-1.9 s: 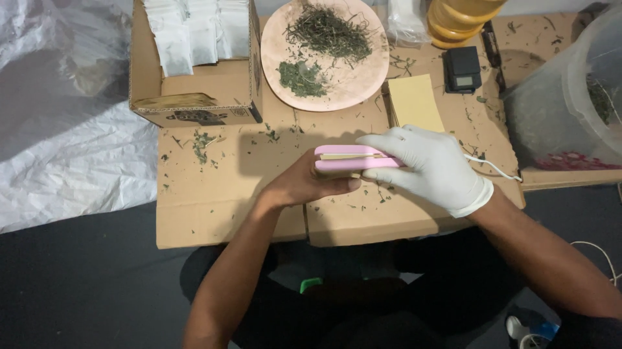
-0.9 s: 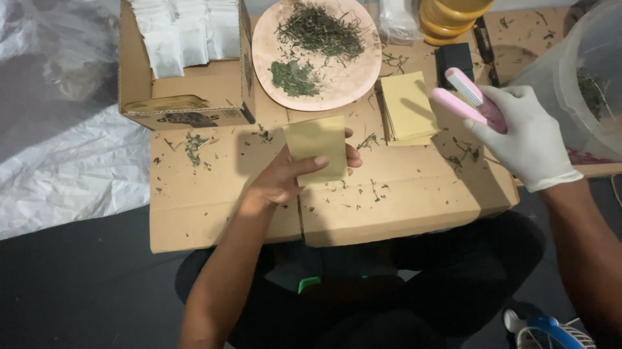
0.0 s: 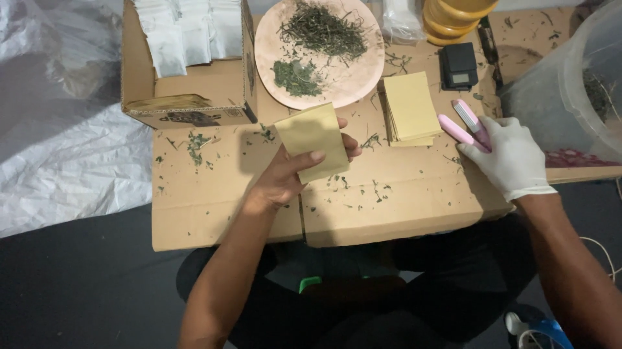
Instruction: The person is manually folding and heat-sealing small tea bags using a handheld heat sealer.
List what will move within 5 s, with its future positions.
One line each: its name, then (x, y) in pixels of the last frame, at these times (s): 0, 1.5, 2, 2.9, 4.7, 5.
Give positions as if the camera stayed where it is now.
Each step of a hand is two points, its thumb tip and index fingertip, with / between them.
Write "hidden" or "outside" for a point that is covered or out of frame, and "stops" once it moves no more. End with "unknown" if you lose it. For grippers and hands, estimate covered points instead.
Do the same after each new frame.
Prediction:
tan paper envelope: (314, 142) (304, 134) (308, 139) (234, 89) hidden hidden
left hand: (323, 159)/(340, 122) (306, 135)/(327, 104) (286, 145)/(297, 81) (218, 89)/(220, 71) (311, 173)/(311, 160) (313, 171)/(313, 153)
right hand: (464, 149)/(482, 126) (366, 164)/(359, 135) (351, 143)/(347, 132) (349, 147)/(336, 125) (335, 142)/(329, 137) (334, 144)/(329, 139)

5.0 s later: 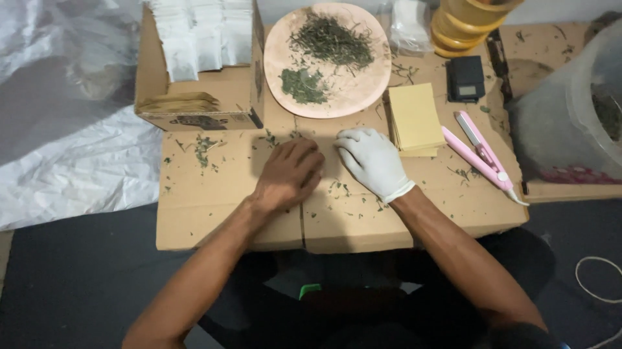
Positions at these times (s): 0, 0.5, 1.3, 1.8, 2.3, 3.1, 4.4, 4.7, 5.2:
white tea bag with string: (182, 62) (182, 62) (182, 62) (182, 62) (182, 62) (187, 52) (294, 115) (325, 125) (331, 139)
left hand: (320, 176)/(321, 159) (321, 172)/(321, 157) (320, 171)/(319, 155) (313, 166)/(314, 153) (262, 109)/(261, 100) (192, 62)/(178, 56) (292, 125)/(293, 127) (324, 142)/(317, 140) (339, 154)/(324, 127)
right hand: (342, 151)/(338, 145) (343, 150)/(338, 143) (341, 148)/(337, 143) (340, 148)/(336, 145) (342, 150)/(337, 146) (343, 147)/(338, 139) (348, 146)/(350, 129) (327, 142)/(335, 124) (348, 133)/(348, 126)

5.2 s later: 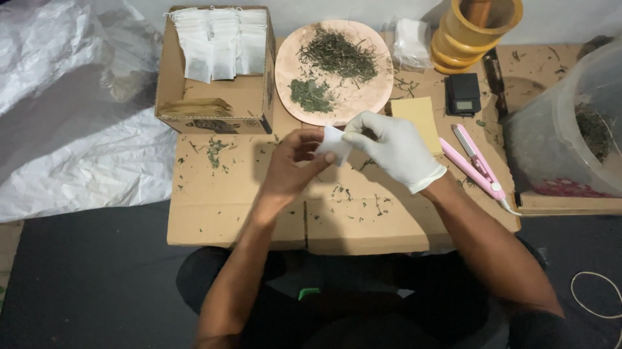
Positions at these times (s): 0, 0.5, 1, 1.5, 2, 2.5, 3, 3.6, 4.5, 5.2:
white tea bag with string: (334, 145) (335, 149) (334, 149) (335, 150) (338, 156) (339, 151) (342, 143) (341, 152) (334, 154) (351, 160)
left hand: (341, 161)/(327, 136) (332, 145)/(323, 116) (328, 145)/(324, 114) (330, 153)/(327, 126) (343, 159)/(328, 117) (332, 150)/(327, 120) (323, 148)/(306, 121) (338, 157)/(325, 119) (329, 154)/(315, 117) (349, 176)/(337, 131)
right hand: (350, 141)/(350, 136) (352, 130)/(343, 123) (355, 143)/(344, 130) (351, 152)/(347, 135) (356, 148)/(353, 139) (355, 144)/(348, 120) (360, 134)/(358, 132) (357, 143)/(360, 141) (392, 139)/(388, 121) (356, 151)/(357, 152)

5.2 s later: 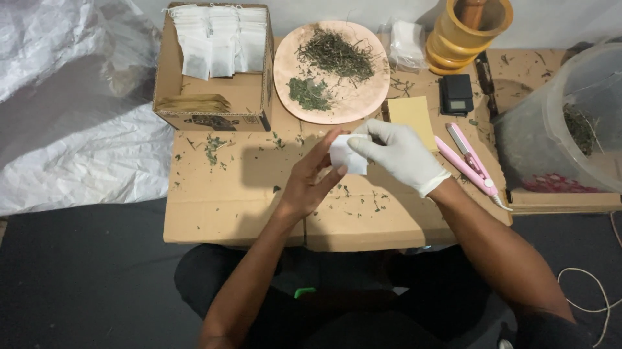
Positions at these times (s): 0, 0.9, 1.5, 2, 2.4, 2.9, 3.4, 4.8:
pink handheld heat sealer: (468, 163) (470, 160) (471, 159) (480, 153) (471, 156) (403, 169) (387, 164) (384, 163)
white tea bag with string: (349, 155) (334, 154) (327, 152) (325, 150) (338, 157) (353, 170) (357, 179) (353, 176)
left hand: (347, 171)/(335, 126) (328, 158)/(312, 133) (322, 160)/(301, 117) (321, 159)/(316, 156) (332, 165)/(316, 125) (352, 176)/(341, 138) (350, 174)/(339, 136) (352, 181)/(334, 136)
right hand: (353, 146)/(354, 148) (418, 124)/(419, 104) (455, 167)/(480, 162) (475, 166)/(490, 148) (471, 174)/(466, 145) (402, 186)/(396, 155) (376, 181)/(375, 158) (372, 178)/(376, 158)

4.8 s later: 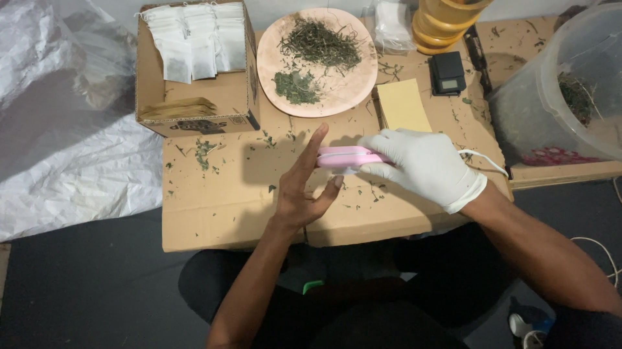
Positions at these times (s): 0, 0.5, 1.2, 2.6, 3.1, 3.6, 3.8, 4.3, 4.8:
left hand: (343, 175)/(319, 131) (332, 170)/(290, 115) (338, 175)/(335, 150) (336, 173)/(336, 150) (336, 172)/(335, 149) (341, 172)/(333, 140) (339, 175)/(338, 157) (343, 166)/(341, 159) (339, 165)/(339, 169)
right hand: (363, 171)/(366, 149) (365, 171)/(362, 151) (364, 173)/(360, 153) (361, 169)/(371, 158) (360, 169)/(365, 155) (359, 172)/(351, 152) (360, 167)/(352, 151) (360, 165)/(352, 153) (357, 158)/(350, 157)

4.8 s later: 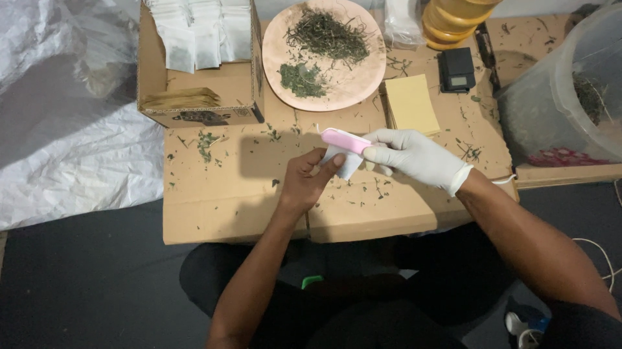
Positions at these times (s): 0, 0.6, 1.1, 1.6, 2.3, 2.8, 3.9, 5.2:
left hand: (342, 160)/(342, 164) (352, 164)/(345, 154) (351, 161)/(342, 154) (341, 155)/(341, 148) (334, 155)/(335, 148) (342, 158)/(336, 142) (345, 159)/(341, 159) (338, 154)/(340, 145)
right hand: (361, 153)/(354, 152) (358, 153)/(353, 150) (361, 157)/(355, 149) (368, 151)/(361, 143) (372, 150)/(363, 132) stops

